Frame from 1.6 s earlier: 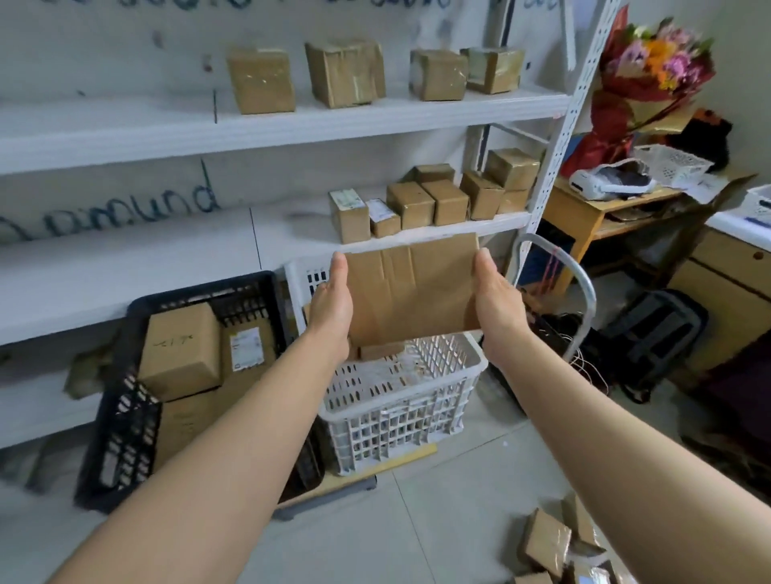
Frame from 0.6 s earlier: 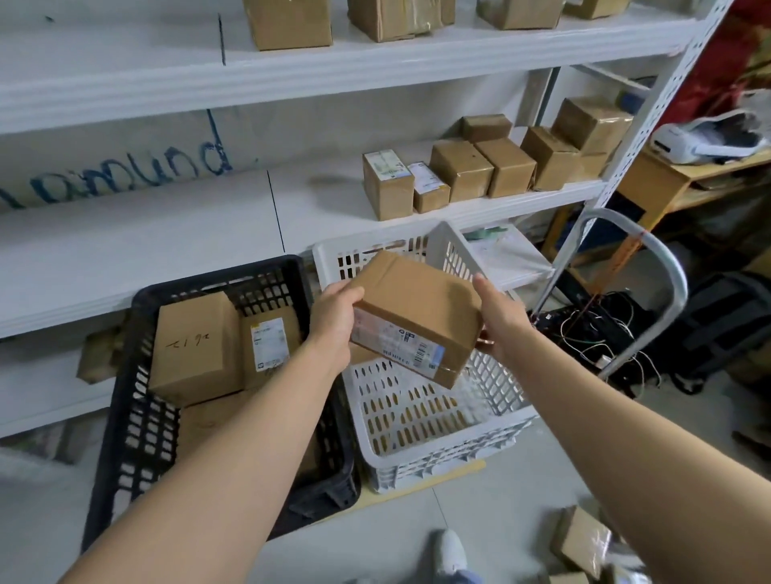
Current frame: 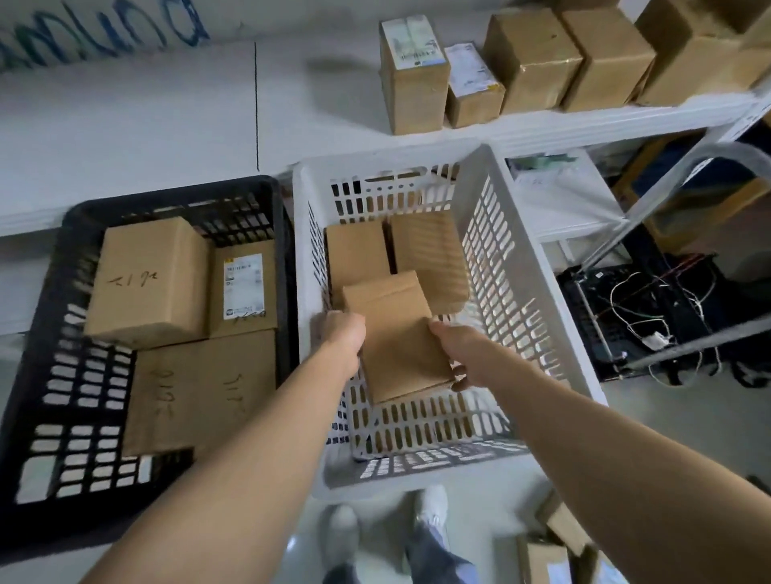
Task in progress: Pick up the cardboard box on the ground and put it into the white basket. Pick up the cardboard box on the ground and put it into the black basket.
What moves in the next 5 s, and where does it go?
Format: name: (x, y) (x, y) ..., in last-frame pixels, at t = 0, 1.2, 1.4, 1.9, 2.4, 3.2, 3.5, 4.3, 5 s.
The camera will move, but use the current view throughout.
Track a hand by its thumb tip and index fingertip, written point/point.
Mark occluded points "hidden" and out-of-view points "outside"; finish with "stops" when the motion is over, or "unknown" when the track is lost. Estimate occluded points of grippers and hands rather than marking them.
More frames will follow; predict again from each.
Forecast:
brown cardboard box with blue-edged shipping label: (395, 337) (373, 352) (377, 365) stops
cardboard box marked 2613: (606, 571) (606, 571) (606, 571) (606, 571) (606, 571) (606, 571) (606, 571) outside outside
left hand: (356, 319)/(350, 316) (355, 310)/(357, 307) (363, 264)/(363, 266) (626, 249)/(616, 253) unknown
right hand: (429, 318)/(436, 343) (389, 316)/(390, 320) (401, 284)/(410, 282) (669, 276)/(604, 301) unknown

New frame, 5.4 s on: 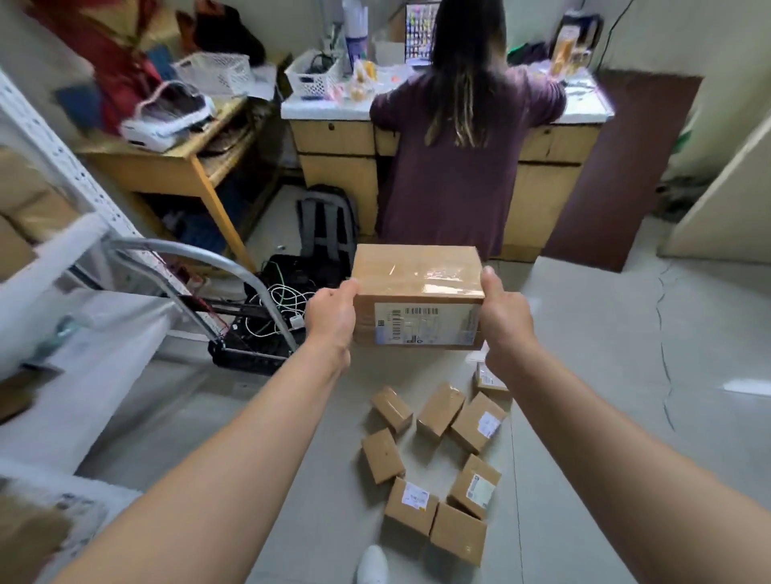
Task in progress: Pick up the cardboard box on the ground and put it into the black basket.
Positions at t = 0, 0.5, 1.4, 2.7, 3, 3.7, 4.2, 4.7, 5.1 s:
cardboard box marked 2613: (418, 296) (322, 316) outside outside outside outside outside outside hidden
left hand: (358, 279)/(356, 295) (236, 372)/(248, 324) outside outside outside outside unknown
right hand: (486, 268)/(473, 293) (391, 258)/(392, 303) outside outside outside outside unknown

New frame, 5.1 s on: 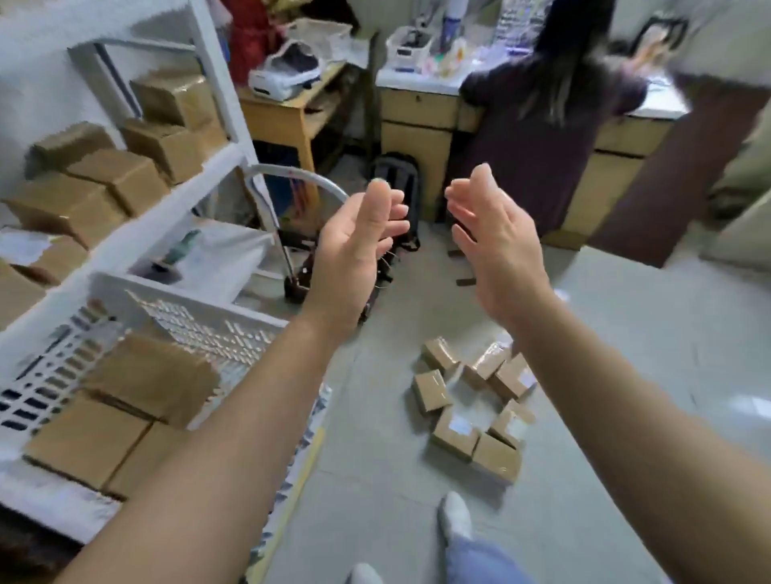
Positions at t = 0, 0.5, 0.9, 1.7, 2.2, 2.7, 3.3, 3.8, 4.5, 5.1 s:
cardboard box marked 2618: (487, 364) (487, 364) (487, 364) (487, 364) (487, 364) (494, 361) (500, 256) (498, 193) (510, 264) (261, 572)
left hand: (375, 187)/(410, 201) (632, 220)/(641, 242) (582, 240)/(592, 258) (483, 284)/(492, 294) (471, 346)/(468, 357) (472, 348)/(471, 358) (471, 254)/(480, 262) (444, 194)/(455, 207) (427, 305)/(440, 307) outside
right hand: (475, 168)/(439, 193) (728, 232)/(690, 249) (666, 237)/(645, 253) (516, 268)/(515, 283) (496, 327)/(502, 335) (498, 331)/(503, 339) (520, 228)/(521, 243) (525, 159)/(519, 180) (480, 174)/(465, 200) (227, 403)/(236, 405)

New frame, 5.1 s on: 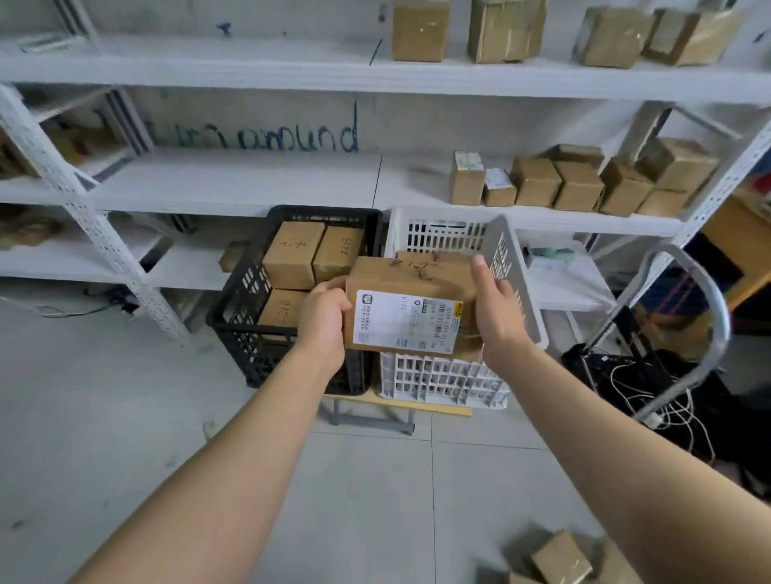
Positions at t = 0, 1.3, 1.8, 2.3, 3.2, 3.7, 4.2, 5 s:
cardboard box marked 2618: (413, 307) (285, 296) (286, 304) (288, 311) (292, 298) stops
left hand: (345, 310)/(354, 281) (246, 287)/(250, 279) unknown
right hand: (478, 256)/(474, 278) (303, 252)/(297, 246) unknown

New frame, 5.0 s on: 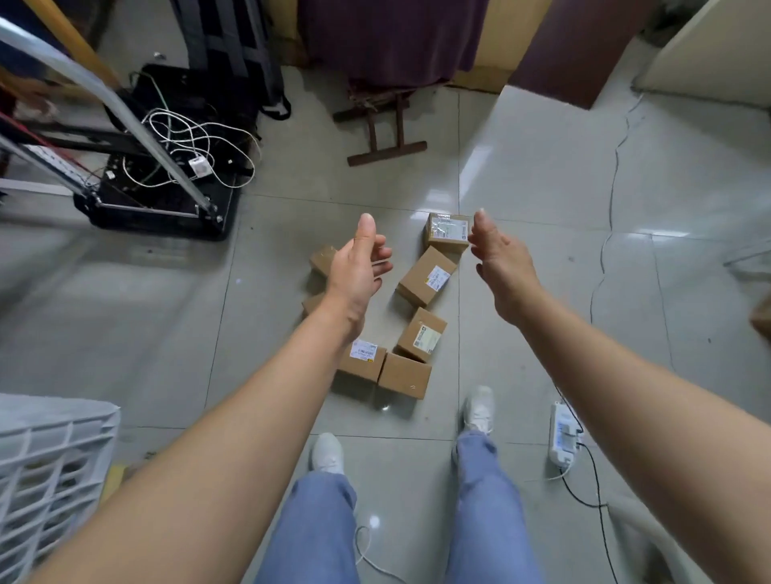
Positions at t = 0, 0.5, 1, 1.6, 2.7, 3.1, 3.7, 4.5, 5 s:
cardboard box marked 2614: (428, 277) (428, 277) (426, 274) (430, 250) (153, 123) hidden hidden hidden hidden
left hand: (365, 216)/(390, 241) (416, 232)/(427, 244) (405, 275)/(406, 286) (401, 249)/(412, 255) outside unknown
right hand: (474, 211)/(456, 241) (469, 206)/(465, 221) (438, 249)/(441, 252) (439, 232)/(446, 237) (239, 10)/(301, 79) unknown

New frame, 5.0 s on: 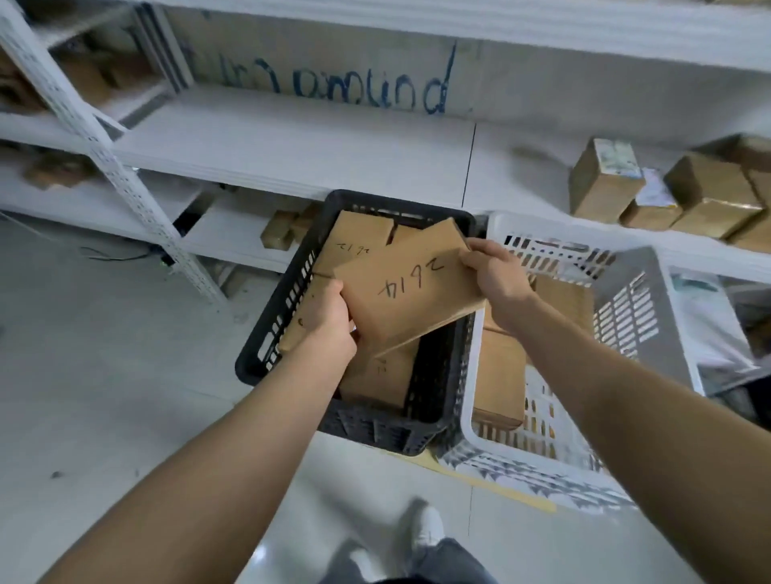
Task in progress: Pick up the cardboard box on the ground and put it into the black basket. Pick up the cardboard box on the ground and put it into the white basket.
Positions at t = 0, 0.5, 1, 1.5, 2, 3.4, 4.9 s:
cardboard box marked 2614: (407, 287) (395, 312) (381, 315) (398, 318) (398, 318) hidden hidden
left hand: (343, 280)/(353, 288) (352, 348)/(348, 352) (355, 351)/(356, 354) (349, 312)/(351, 315) (505, 202)/(528, 215) outside outside
right hand: (461, 250)/(457, 240) (407, 274)/(402, 269) (399, 299)/(397, 281) (401, 256)/(403, 253) (564, 193)/(548, 205) outside outside

